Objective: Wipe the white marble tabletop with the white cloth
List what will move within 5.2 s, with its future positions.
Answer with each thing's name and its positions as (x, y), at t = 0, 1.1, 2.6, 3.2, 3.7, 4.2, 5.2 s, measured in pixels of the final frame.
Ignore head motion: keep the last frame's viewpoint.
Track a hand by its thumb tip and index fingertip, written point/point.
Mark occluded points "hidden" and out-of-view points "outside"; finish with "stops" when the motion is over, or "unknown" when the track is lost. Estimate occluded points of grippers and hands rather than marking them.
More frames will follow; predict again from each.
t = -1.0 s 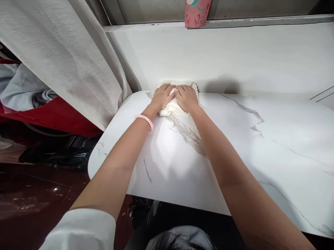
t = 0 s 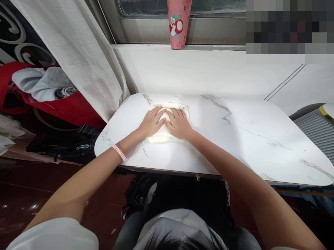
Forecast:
white cloth: (167, 123) (189, 154) (225, 154) (249, 155) (233, 117) (236, 106) (267, 153)
left hand: (165, 119)/(166, 111) (198, 154)/(192, 132) (236, 158)/(226, 136) (268, 185)/(246, 133) (248, 134)/(234, 104) (253, 117)/(238, 93) (295, 166)/(270, 142)
right hand: (166, 121)/(167, 112) (182, 174)/(185, 134) (225, 169)/(218, 136) (244, 176)/(237, 132) (226, 121)/(227, 104) (236, 108)/(231, 96) (270, 141)/(261, 140)

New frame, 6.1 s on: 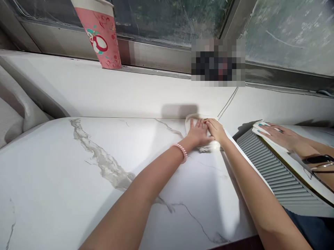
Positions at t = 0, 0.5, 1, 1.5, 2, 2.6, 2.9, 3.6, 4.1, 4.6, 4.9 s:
white cloth: (203, 133) (207, 136) (225, 166) (237, 195) (237, 171) (210, 133) (208, 132) (208, 173) (187, 200) (157, 139) (159, 129)
left hand: (215, 137)/(207, 123) (221, 142)/(211, 127) (240, 179)/(225, 153) (264, 215)/(236, 176) (259, 180)/(240, 155) (221, 138)/(213, 124) (220, 134)/(212, 122) (226, 184)/(215, 158) (195, 209)/(194, 179) (155, 129)/(160, 125) (155, 120)/(159, 118)
right hand: (207, 122)/(202, 123) (210, 127)/(204, 127) (228, 155)/(218, 151) (241, 183)/(227, 174) (242, 158)/(231, 154) (213, 124)/(207, 124) (212, 122)/(207, 122) (215, 161)/(206, 156) (189, 183)/(182, 176) (154, 124)/(154, 125) (156, 114)/(155, 118)

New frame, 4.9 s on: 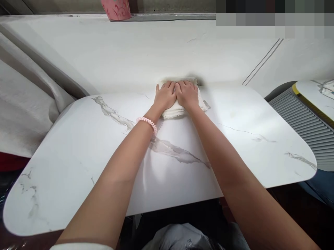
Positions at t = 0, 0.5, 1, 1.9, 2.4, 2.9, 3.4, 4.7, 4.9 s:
white cloth: (181, 99) (179, 102) (171, 125) (138, 138) (120, 109) (121, 104) (115, 126) (80, 132) (88, 119)
left hand: (177, 88)/(179, 86) (180, 93)/(181, 84) (167, 120)/(173, 112) (133, 135)/(138, 122) (110, 101)/(117, 97) (111, 95)/(118, 91) (104, 120)/(112, 112) (69, 126)/(79, 119) (77, 113)/(85, 107)
right hand: (176, 80)/(174, 87) (178, 90)/(174, 91) (168, 115)/(169, 112) (127, 130)/(133, 125) (108, 97)/(116, 99) (110, 92)/(117, 93) (101, 120)/(109, 116) (60, 126)/(75, 122) (69, 110)/(82, 109)

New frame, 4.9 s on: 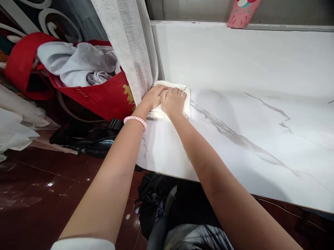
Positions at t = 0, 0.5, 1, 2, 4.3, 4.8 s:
white cloth: (169, 101) (171, 97) (170, 111) (201, 137) (211, 104) (212, 103)
left hand: (165, 94)/(169, 91) (166, 90)/(170, 87) (165, 105)/(170, 100) (207, 126)/(203, 120) (209, 96)/(209, 92) (209, 95)/(209, 92)
right hand: (166, 90)/(168, 92) (167, 87)/(169, 88) (166, 104)/(169, 102) (207, 129)/(202, 123) unknown

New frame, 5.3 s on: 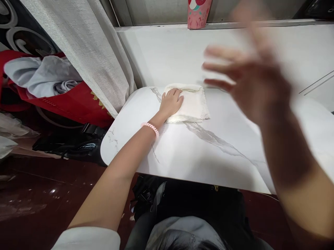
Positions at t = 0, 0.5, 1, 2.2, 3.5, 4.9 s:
white cloth: (186, 103) (191, 142) (213, 117) (280, 169) (265, 115) (294, 120)
left hand: (182, 97)/(183, 92) (191, 136)/(192, 122) (213, 110)/(213, 101) (290, 168)/(277, 144) (272, 113)/(267, 102) (307, 116)/(302, 107)
right hand: (212, 72)/(215, 64) (191, 138)/(189, 121) (217, 108)/(211, 100) (284, 159)/(275, 137) unknown

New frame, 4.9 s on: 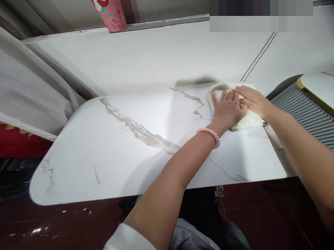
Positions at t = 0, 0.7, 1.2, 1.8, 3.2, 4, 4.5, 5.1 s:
white cloth: (235, 108) (248, 107) (263, 146) (217, 126) (193, 111) (165, 146) (156, 106) (153, 104)
left hand: (240, 103)/(238, 94) (251, 105)/(250, 95) (271, 149)/(267, 130) (221, 126)/(223, 113) (192, 109)/(194, 100) (165, 139)/(169, 132) (152, 98)/(158, 94) (149, 97)/(153, 93)
right hand: (238, 100)/(231, 92) (252, 102)/(244, 93) (271, 142)/(261, 125) (221, 120)/(218, 109) (196, 107)/(194, 97) (169, 136)/(165, 125) (157, 98)/(156, 92) (153, 99)/(152, 92)

